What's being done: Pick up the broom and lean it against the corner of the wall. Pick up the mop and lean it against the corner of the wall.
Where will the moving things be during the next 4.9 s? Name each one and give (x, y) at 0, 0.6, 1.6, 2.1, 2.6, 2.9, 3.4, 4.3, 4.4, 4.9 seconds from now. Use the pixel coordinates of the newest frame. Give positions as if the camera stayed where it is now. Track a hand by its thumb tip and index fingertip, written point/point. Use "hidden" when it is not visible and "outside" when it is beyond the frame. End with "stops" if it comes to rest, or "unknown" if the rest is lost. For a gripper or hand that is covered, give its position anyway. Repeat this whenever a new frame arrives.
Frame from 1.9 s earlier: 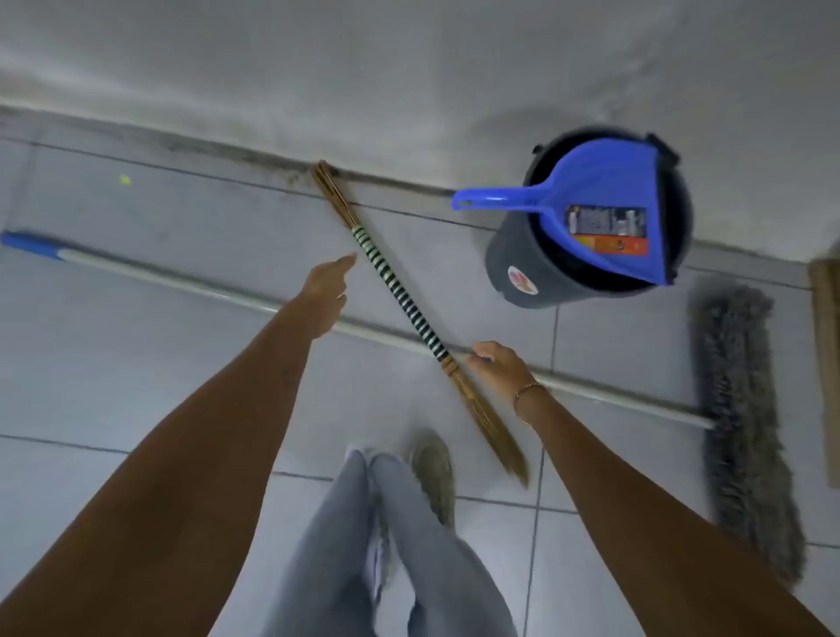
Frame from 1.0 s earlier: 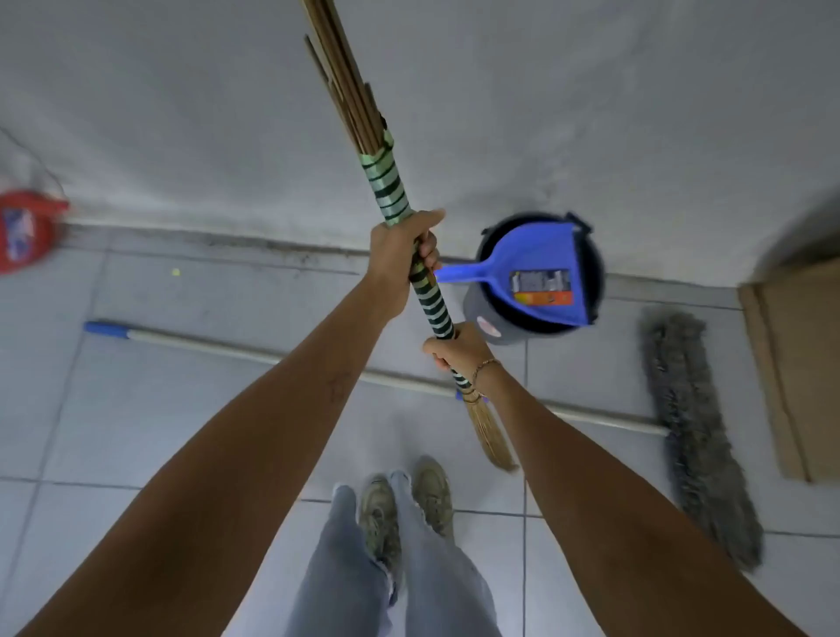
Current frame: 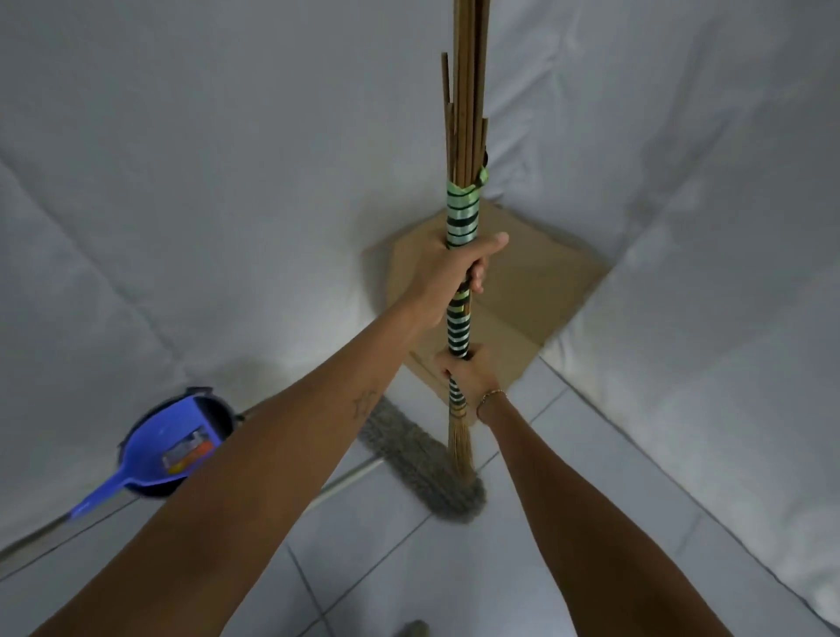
straw broom with green and black striped handle: (459, 302) (592, 235) (575, 163) (513, 177) (468, 226) (465, 241) (464, 233) (457, 225) stops
left hand: (502, 244)/(474, 271) (657, 168)/(637, 183) (636, 89)/(634, 94) (552, 108)/(550, 113) (487, 167)/(484, 171) (480, 184)/(478, 188) (482, 184)/(475, 182) (533, 192)/(513, 201) (530, 213)/(515, 209) (503, 359)/(472, 351)
right hand: (436, 360)/(446, 370) (564, 279)/(575, 287) (577, 184)/(588, 185) (516, 181)/(526, 182) (468, 217)/(471, 223) (466, 231)/(467, 234) (468, 222)/(470, 224) (547, 208)/(537, 203) (550, 218)/(540, 209) (516, 347)/(496, 332)

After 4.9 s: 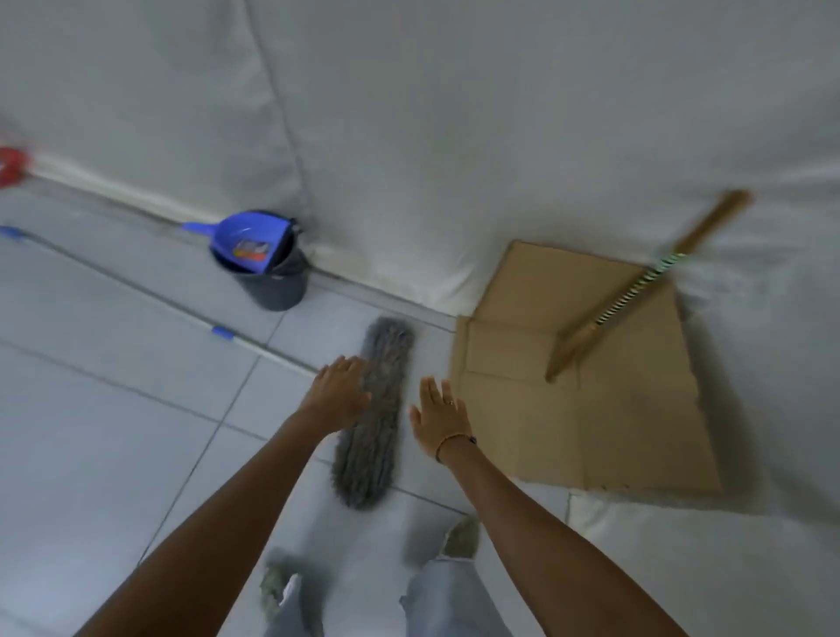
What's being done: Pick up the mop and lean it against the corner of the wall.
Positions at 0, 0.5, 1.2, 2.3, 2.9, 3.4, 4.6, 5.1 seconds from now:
flat dust mop with white pole and gray fringe: (223, 332) (223, 332) (223, 332) (214, 329) (152, 255) (101, 145) (395, 281) (559, 243)
left hand: (368, 391)/(363, 357) (75, 421)/(68, 394) outside (163, 294)/(162, 302) (78, 179)/(69, 183) outside outside/(413, 2) outside/(726, 2)
right hand: (412, 404)/(426, 378) (187, 394)/(211, 409) (92, 258)/(110, 276) (203, 331)/(213, 328) (153, 264)/(168, 270) (113, 147)/(119, 155) (410, 237)/(416, 258) (576, 212)/(568, 224)

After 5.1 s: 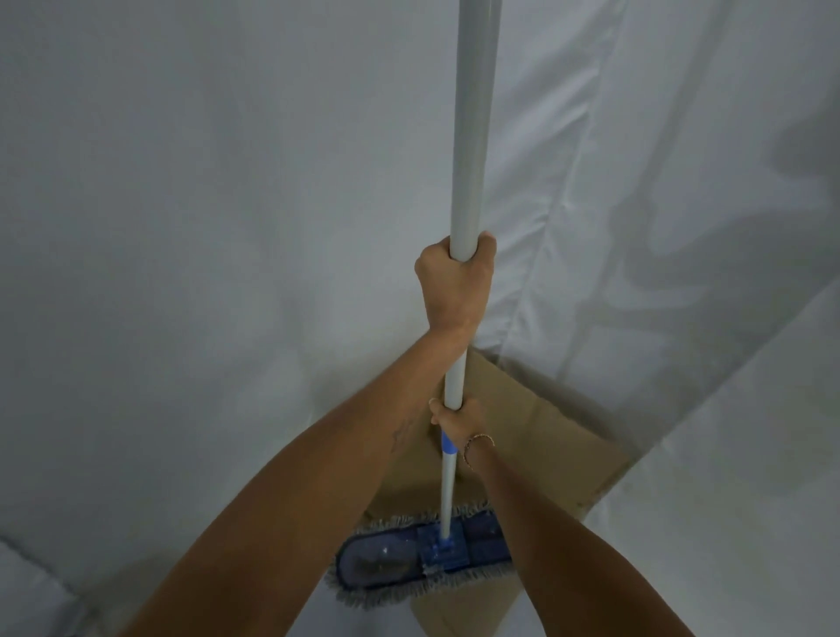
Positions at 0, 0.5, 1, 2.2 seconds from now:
flat dust mop with white pole and gray fringe: (449, 440) (456, 379) (438, 362) (405, 350)
left hand: (487, 238)/(475, 271) (464, 215)/(460, 241) (438, 229)/(439, 248) (404, 242)/(400, 251)
right hand: (434, 403)/(438, 417) (429, 364)/(435, 375) (412, 354)/(415, 363) (386, 346)/(395, 352)

